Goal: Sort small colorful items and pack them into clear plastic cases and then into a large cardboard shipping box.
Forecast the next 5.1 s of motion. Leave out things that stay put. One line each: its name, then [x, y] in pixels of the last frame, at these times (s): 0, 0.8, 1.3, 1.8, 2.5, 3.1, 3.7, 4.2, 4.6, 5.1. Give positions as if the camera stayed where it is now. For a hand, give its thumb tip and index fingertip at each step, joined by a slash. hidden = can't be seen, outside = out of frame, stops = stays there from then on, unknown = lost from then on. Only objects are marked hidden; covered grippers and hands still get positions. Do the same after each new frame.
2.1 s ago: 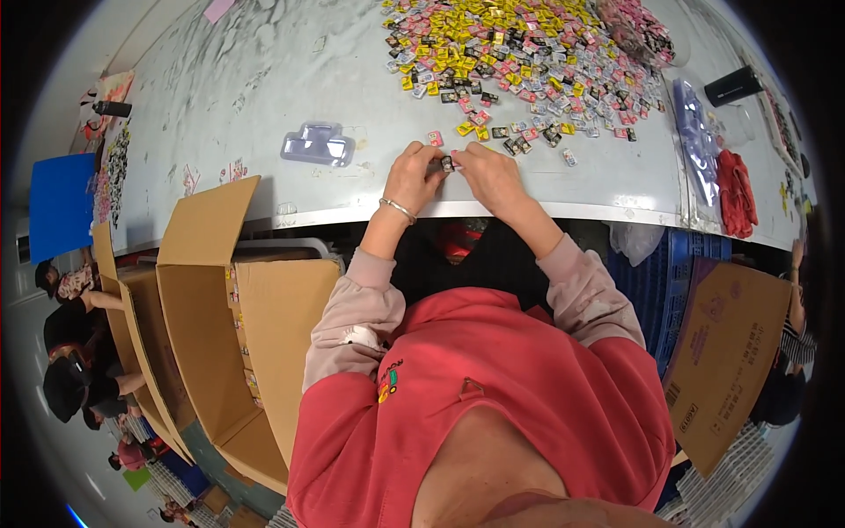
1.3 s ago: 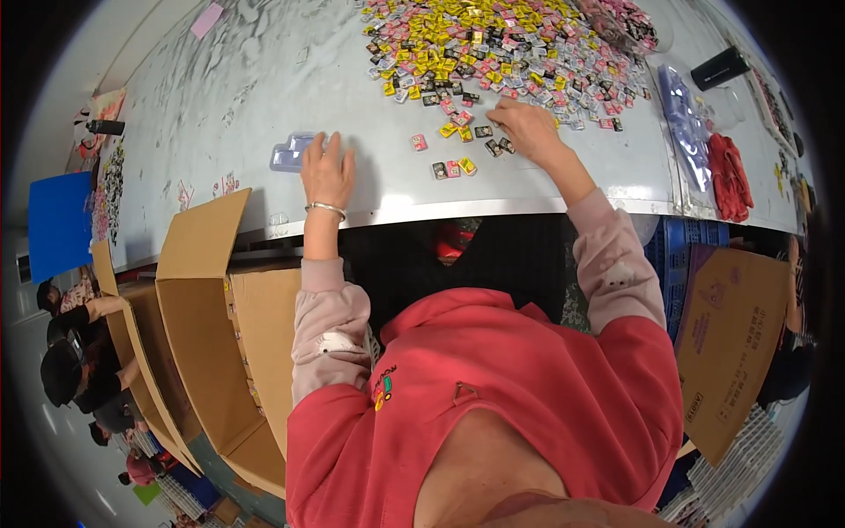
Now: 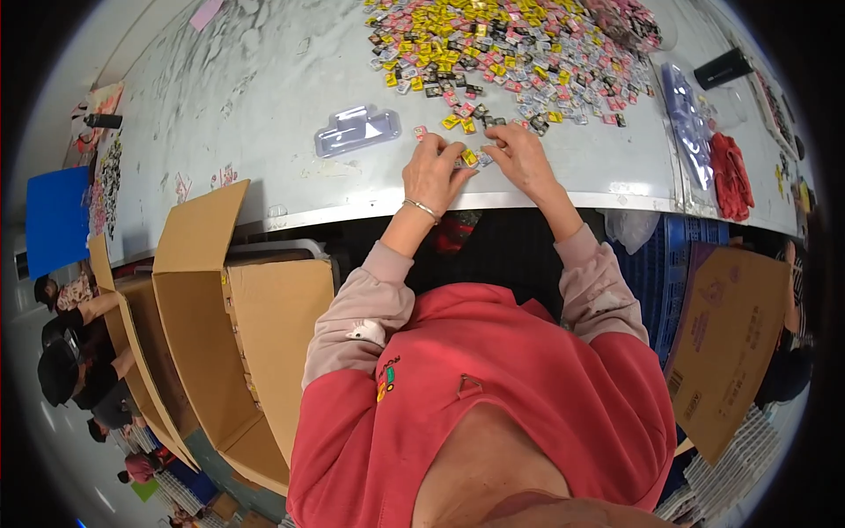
stack of clear plastic trays: [358, 132] [363, 117] [341, 102] [332, 115] stops
small yellow packet: [469, 157] [472, 160] [472, 160] [472, 160] [472, 160] [473, 156] [476, 159] [477, 161] [427, 160] [372, 161]
small silver packet: [485, 158] [485, 160] [485, 160] [485, 160] [485, 160] [485, 160] [491, 160] [488, 161] [447, 161] [381, 157]
small silver packet: hidden [494, 156] [494, 156] [494, 156] [494, 156] [494, 156] [500, 160] [498, 160] [456, 160] [390, 155]
small black packet: hidden hidden [492, 124] [493, 122] [503, 151] [503, 151] [511, 159] [508, 159] [459, 154] [402, 150]
small pink packet: hidden hidden hidden hidden [517, 124] [516, 148] [521, 155] [522, 160] [471, 150] [411, 144]
left hand: [472, 172]/[462, 149] [355, 130]/[355, 130] [336, 108]/[326, 109] [393, 171]/[390, 165] [445, 179]/[445, 151] [471, 174]/[463, 151] [489, 175]/[480, 153] [477, 175]/[479, 151] [434, 167]/[434, 151] [367, 170]/[367, 151]
right hand: [491, 149]/[491, 136] [505, 133]/[501, 120] [518, 157]/[506, 136] [511, 126]/[499, 108] [540, 143]/[526, 120] [524, 154]/[513, 136] [525, 167]/[510, 146] [520, 175]/[509, 146] [461, 166]/[450, 148] [412, 156]/[402, 141]

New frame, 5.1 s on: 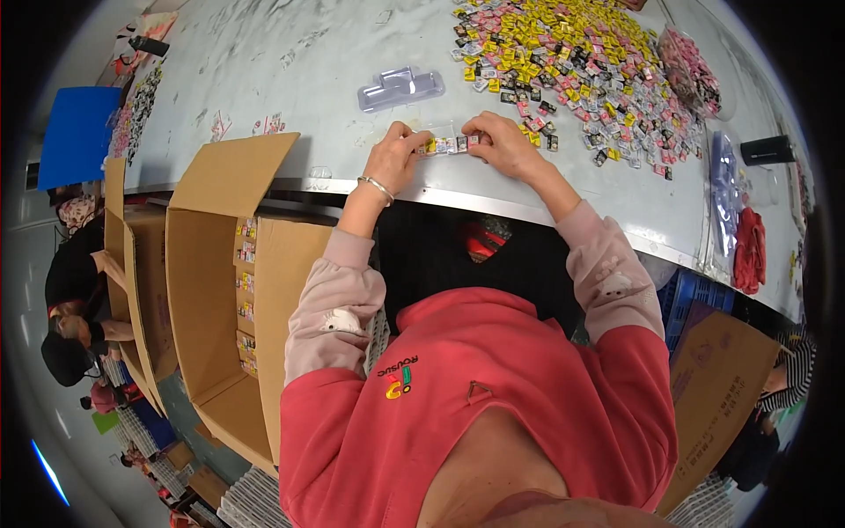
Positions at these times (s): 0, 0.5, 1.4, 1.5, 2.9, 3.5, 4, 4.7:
small pink packet: [492, 133] [492, 133] [492, 133] [494, 134] [534, 175] hidden hidden hidden
small silver packet: hidden hidden hidden hidden [553, 157] [546, 168] [435, 127] [436, 130]
small black packet: hidden hidden hidden hidden [571, 183] [556, 168] [549, 158] [449, 130]
left hand: [422, 154]/[427, 135] [424, 163]/[424, 146] [468, 156]/[472, 134] [479, 150]/[482, 133] [527, 182]/[532, 166] [537, 172]/[543, 157] [441, 138]/[440, 124] [431, 136]/[429, 123]
right hand: [470, 152]/[464, 135] [485, 152]/[477, 140] [536, 172]/[532, 157] [545, 170]/[541, 155] [570, 173]/[566, 156] [552, 179]/[553, 160] [550, 155]/[547, 146] [449, 122]/[446, 122]

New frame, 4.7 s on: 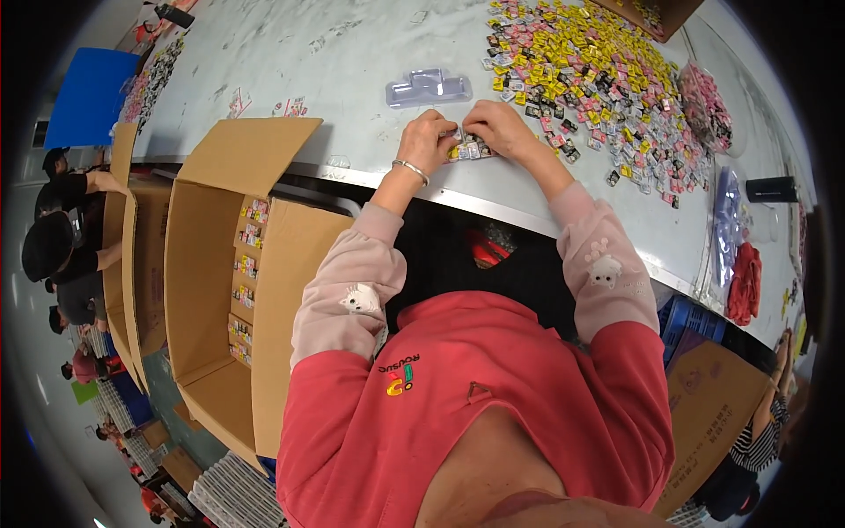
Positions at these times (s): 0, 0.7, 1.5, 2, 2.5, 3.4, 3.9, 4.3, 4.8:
clear plastic tray: [462, 148] [466, 150] [462, 150] [463, 141] [299, 189] [296, 341] [302, 363] [308, 356] [306, 350]
small black packet: hidden hidden [434, 158] [361, 188] [284, 227] [286, 367] [280, 363] [276, 359] [270, 354]
small pink packet: hidden hidden [442, 157] [445, 152] [300, 204] [290, 358] [284, 378] hidden hidden
small yellow packet: [454, 153] [457, 158] [453, 155] [455, 151] [293, 203] [288, 352] [289, 373] hidden hidden
small silver packet: [463, 152] [463, 153] [464, 154] [468, 147] [310, 178] [285, 345] [293, 368] hidden hidden
small silver packet: [473, 150] [473, 152] [473, 153] [477, 146] [305, 175] [283, 339] [297, 364] hidden hidden
small black packet: [483, 149] [484, 150] [485, 151] [487, 144] [300, 170] [275, 336] [295, 361] [292, 369] hidden
small pink packet: [491, 144] [493, 148] [495, 150] [499, 141] [320, 145] [272, 330] [297, 357] [297, 372] [300, 368]
small black packet: [471, 136] [469, 136] [470, 137] hidden hidden hidden [279, 360] [287, 359] [289, 357]
left hand: [453, 140]/[453, 127] [451, 152]/[456, 135] [430, 146]/[436, 130] [442, 144]/[436, 127] [296, 169]/[307, 157] [285, 351]/[287, 349] [286, 361]/[286, 356] [292, 342]/[292, 333] [320, 368]/[286, 339]
right hand: [472, 129]/[469, 129] [496, 140]/[491, 135] [500, 133]/[483, 115] [509, 136]/[507, 127] [375, 94]/[369, 83] [411, 132]/[412, 128] [422, 145]/[425, 141] [425, 149]/[426, 147] [433, 149]/[434, 147]

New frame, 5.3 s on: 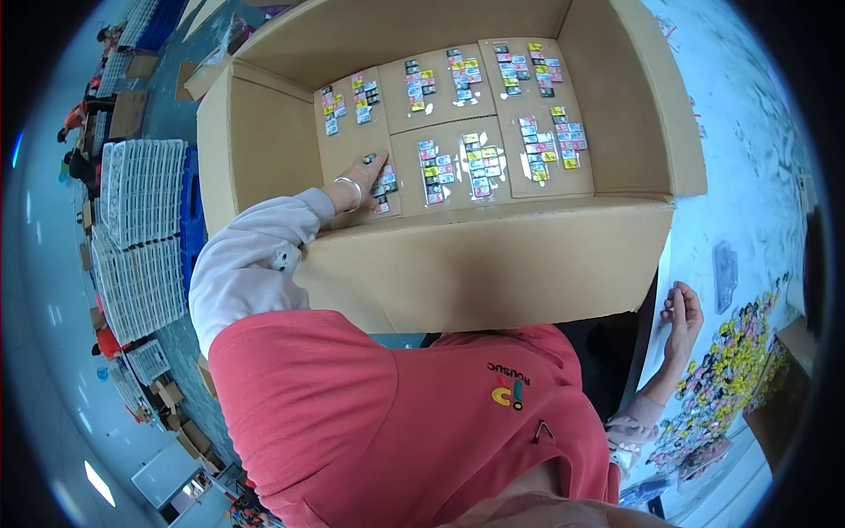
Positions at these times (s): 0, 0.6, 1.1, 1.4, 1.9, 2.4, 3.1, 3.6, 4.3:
clear plastic tray: hidden hidden hidden [727, 298] [686, 330] [703, 297] stops
left hand: [371, 209]/[383, 153] [360, 165]/[368, 128] [663, 343]/[678, 334] [649, 352]/[657, 345] [649, 330]/[655, 329] [646, 349]/[650, 349] [523, 79]/[557, 60] [447, 65]/[476, 41] [366, 72]/[386, 56]
right hand: [678, 291]/[676, 284] [692, 305]/[698, 298] [719, 295]/[719, 299] [722, 294]/[724, 302] [690, 341]/[697, 329] [705, 352]/[720, 350] [693, 309]/[712, 302] [685, 299]/[700, 290] [687, 299]/[701, 290]

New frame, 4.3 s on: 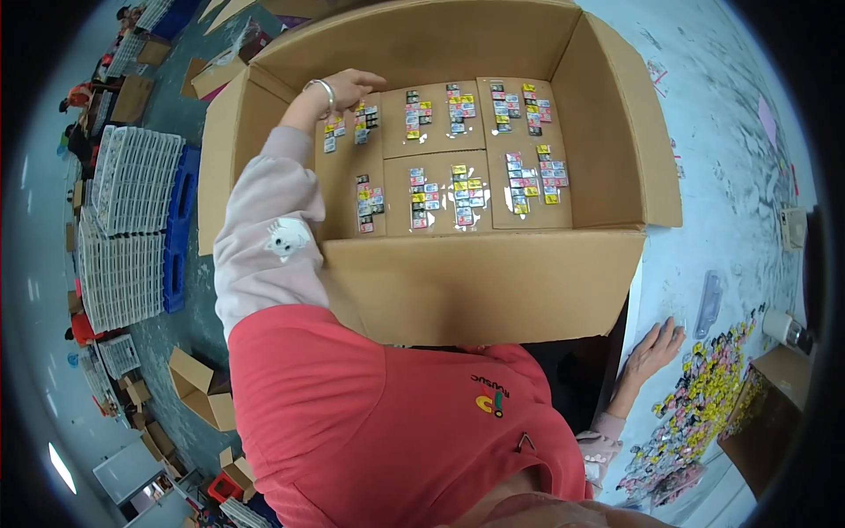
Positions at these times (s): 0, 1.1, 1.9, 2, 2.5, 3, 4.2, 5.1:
left hand: [366, 95]/[386, 82] [527, 178]/[558, 175] [425, 184]/[419, 184] [416, 192]/[410, 192] [368, 180]/[363, 175] outside/[592, 8] [630, 365]/[653, 344] [631, 370]/[652, 352]
right hand: [659, 326]/[673, 317] [596, 252]/[631, 212] [673, 311]/[691, 300] [675, 315]/[692, 304] [669, 315]/[687, 304] [685, 346]/[698, 335] [692, 324]/[705, 322] [736, 315]/[731, 310]

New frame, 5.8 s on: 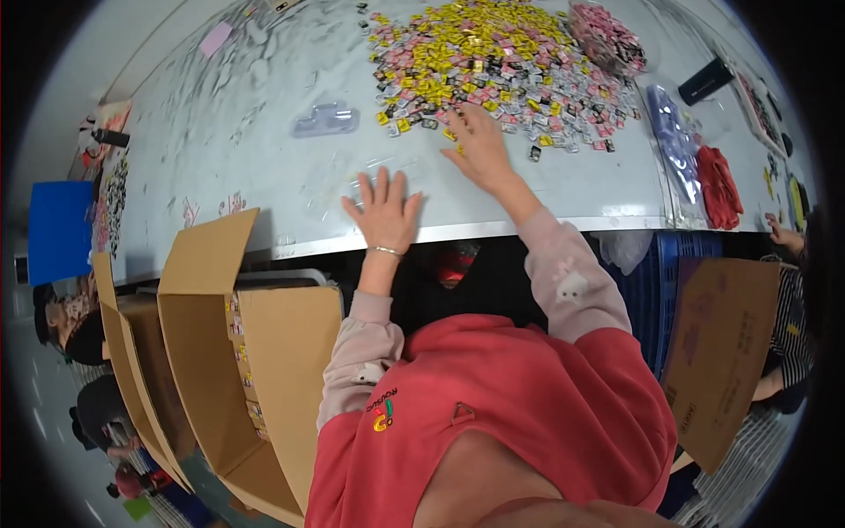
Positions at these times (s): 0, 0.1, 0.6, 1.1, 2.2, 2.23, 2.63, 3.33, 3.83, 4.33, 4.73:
small yellow packet: hidden hidden hidden hidden hidden hidden [420, 167] [432, 191] [433, 191] [429, 185] [426, 180]
small pink packet: hidden hidden hidden hidden hidden hidden [437, 166] [437, 166] [437, 166] [439, 163] [408, 166]
left hand: [418, 200]/[402, 177] [398, 198]/[383, 178] [478, 177]/[466, 139] [477, 185]/[466, 147] [460, 181]/[449, 145] [461, 184]/[449, 147] [439, 202]/[435, 170] [438, 195]/[434, 181] [447, 197]/[437, 177] [437, 171]/[441, 159] [416, 166]/[414, 156]
right hand: [452, 144]/[451, 112] [449, 158]/[445, 126] [479, 148]/[477, 125] [471, 123]/[477, 98] [475, 154]/[470, 121] [478, 152]/[473, 119] [479, 174]/[473, 148] [460, 196]/[455, 185] [482, 172]/[468, 166] [469, 169]/[463, 160] [457, 187]/[458, 172]

